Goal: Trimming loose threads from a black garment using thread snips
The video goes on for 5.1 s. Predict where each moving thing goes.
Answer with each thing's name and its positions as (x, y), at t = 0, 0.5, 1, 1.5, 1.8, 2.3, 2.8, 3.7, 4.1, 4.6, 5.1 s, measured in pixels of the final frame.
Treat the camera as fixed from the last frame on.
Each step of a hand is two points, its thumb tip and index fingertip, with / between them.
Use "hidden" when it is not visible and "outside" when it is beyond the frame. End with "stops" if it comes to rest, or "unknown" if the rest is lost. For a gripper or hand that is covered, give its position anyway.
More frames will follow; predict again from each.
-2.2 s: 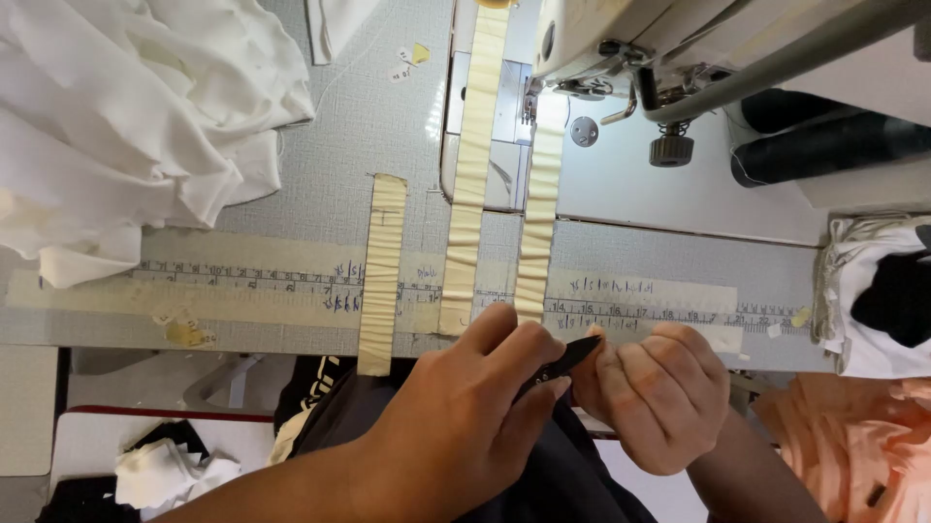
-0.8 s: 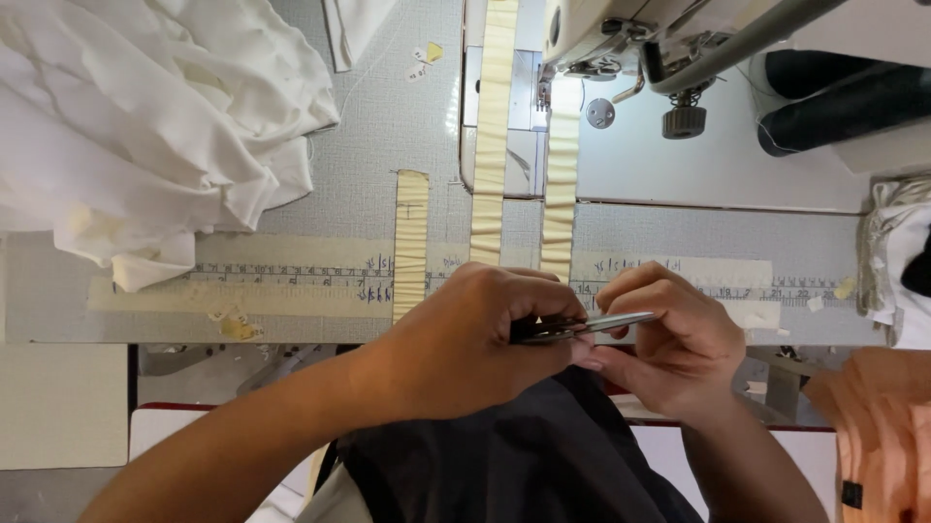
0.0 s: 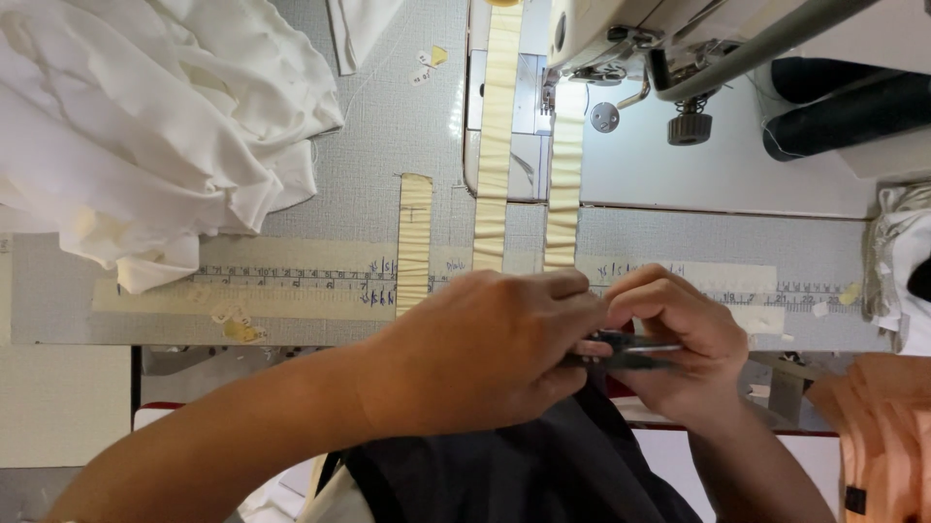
black thread snips: (596, 350) (581, 342) (594, 351) (595, 343) (583, 333) (652, 413) (647, 425) (565, 361) (585, 420) (596, 417) (536, 328)
left hand: (587, 368)/(583, 332) (563, 356)/(550, 355) (582, 371)/(592, 342) (596, 372)/(574, 353) (610, 366)/(604, 318) (666, 456)/(660, 405) (664, 462)/(655, 411) (604, 446)/(600, 350) (576, 410)/(630, 397) (583, 389)/(593, 374) (569, 347)/(562, 337)
right hand: (580, 348)/(606, 329) (591, 342)/(609, 322) (586, 356)/(607, 328) (596, 370)/(589, 317) (691, 396)/(605, 307) (679, 435)/(619, 422) (672, 438)/(600, 443) (662, 436)/(585, 428) (615, 396)/(592, 375) (606, 368)/(579, 355) (617, 353)/(624, 329)

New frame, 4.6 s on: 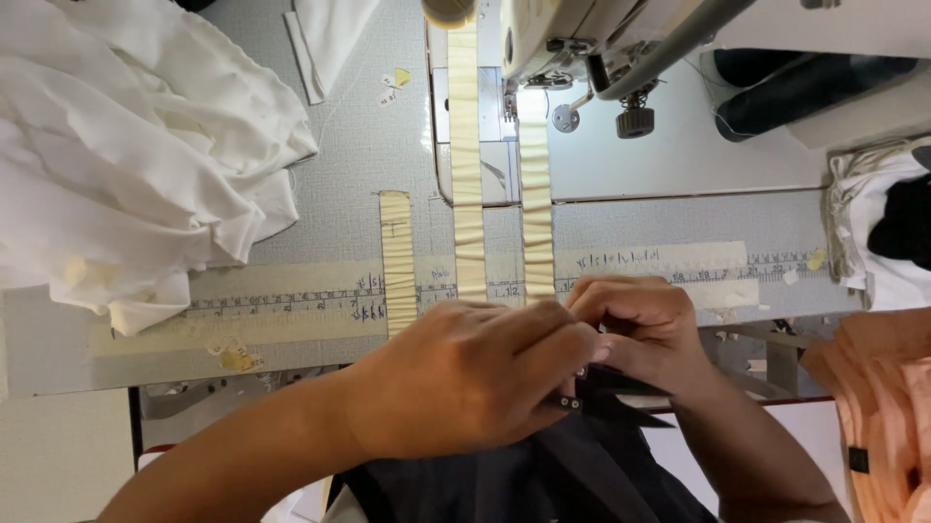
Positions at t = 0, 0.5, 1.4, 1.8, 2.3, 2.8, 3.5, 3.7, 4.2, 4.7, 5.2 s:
black thread snips: (579, 395) (513, 317) (556, 357) (563, 355) (559, 342) (527, 325) (474, 325) (450, 299) (435, 199) (446, 152) (417, 171)
left hand: (566, 372)/(571, 355) (545, 331)/(538, 323) (543, 369)/(528, 361) (550, 373)/(539, 345) (556, 358)/(547, 361) (560, 343)/(552, 347) (508, 336)/(506, 327) (484, 307)/(482, 279) (456, 194)/(418, 210) (447, 181)/(462, 129) (459, 179)/(473, 165)
right hand: (585, 348)/(562, 342) (596, 335)/(601, 312) (581, 379)/(597, 307) (589, 382)/(595, 298) (573, 364)/(591, 310) (720, 350)/(598, 360) (587, 346)/(603, 336) (563, 320)/(579, 311) (490, 189)/(484, 154) (507, 170)/(502, 172) (523, 185)/(521, 176)

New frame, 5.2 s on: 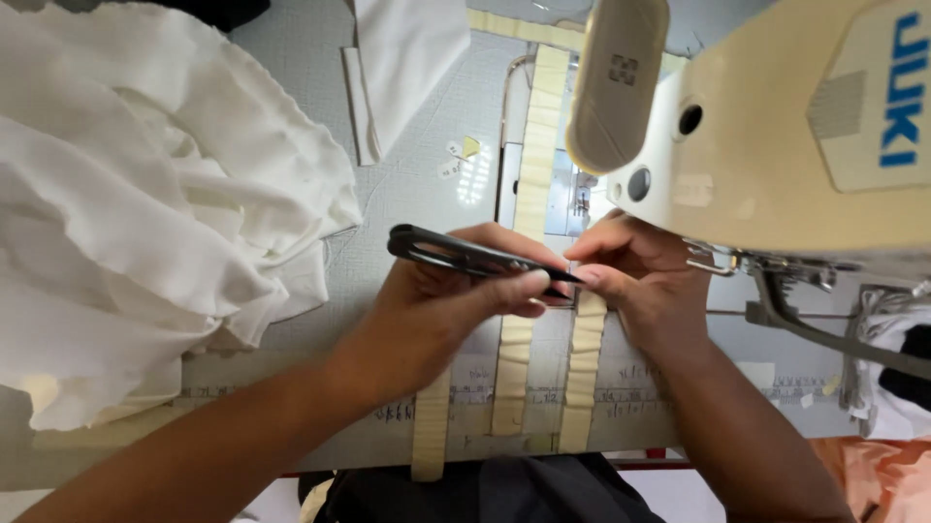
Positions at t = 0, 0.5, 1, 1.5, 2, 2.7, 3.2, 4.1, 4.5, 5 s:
black thread snips: (484, 260) (464, 248) (486, 269) (487, 269) (488, 267) (491, 263) stops
left hand: (541, 285)/(558, 268) (523, 263)/(540, 247) (549, 286)/(563, 274) (546, 290)/(562, 276) (544, 288)/(565, 274) (547, 282)/(562, 267) (552, 290)/(571, 278) (550, 290)/(569, 281) (550, 289)/(569, 283) (554, 284)/(573, 275)
right hand: (581, 267)/(574, 250) (573, 279)/(571, 273) (568, 301)/(576, 307) (563, 309)/(571, 307) (568, 311)/(573, 309) (568, 307)/(570, 309) (563, 312)/(564, 310) (557, 320)/(558, 317) (560, 315)/(556, 314) (563, 311)/(559, 304)

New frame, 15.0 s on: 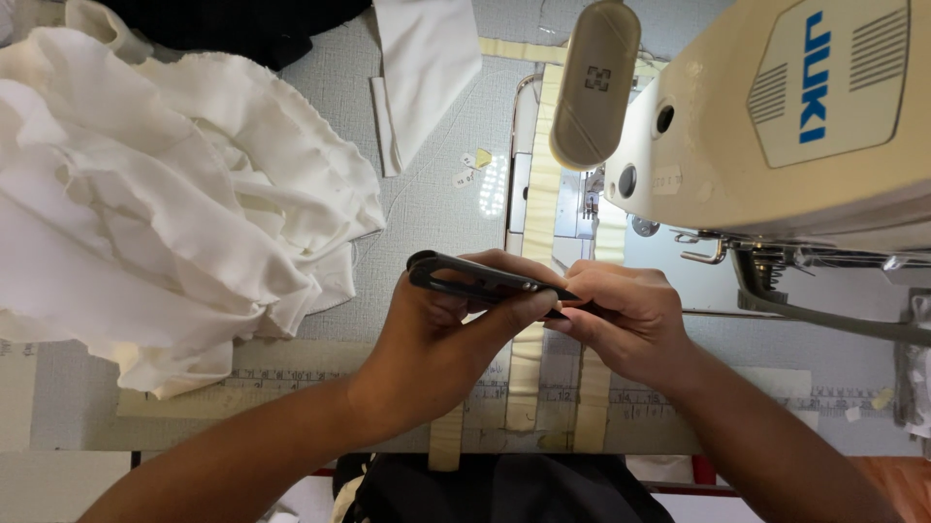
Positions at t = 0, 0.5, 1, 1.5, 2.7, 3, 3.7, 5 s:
black thread snips: (492, 283) (490, 279) (489, 272) (488, 270) (566, 431) stops
left hand: (550, 298)/(563, 286) (544, 297)/(564, 291) (543, 292)/(561, 290) (533, 294)/(553, 289) (595, 434)/(609, 444) (623, 486)/(580, 486) (643, 509)/(630, 499) outside
right hand: (553, 317)/(559, 314) (558, 319)/(544, 309) (558, 322)/(548, 316) (553, 324)/(550, 319) (584, 451)/(583, 455) (583, 467)/(592, 458) (586, 470)/(639, 471) (601, 520)/(604, 502)

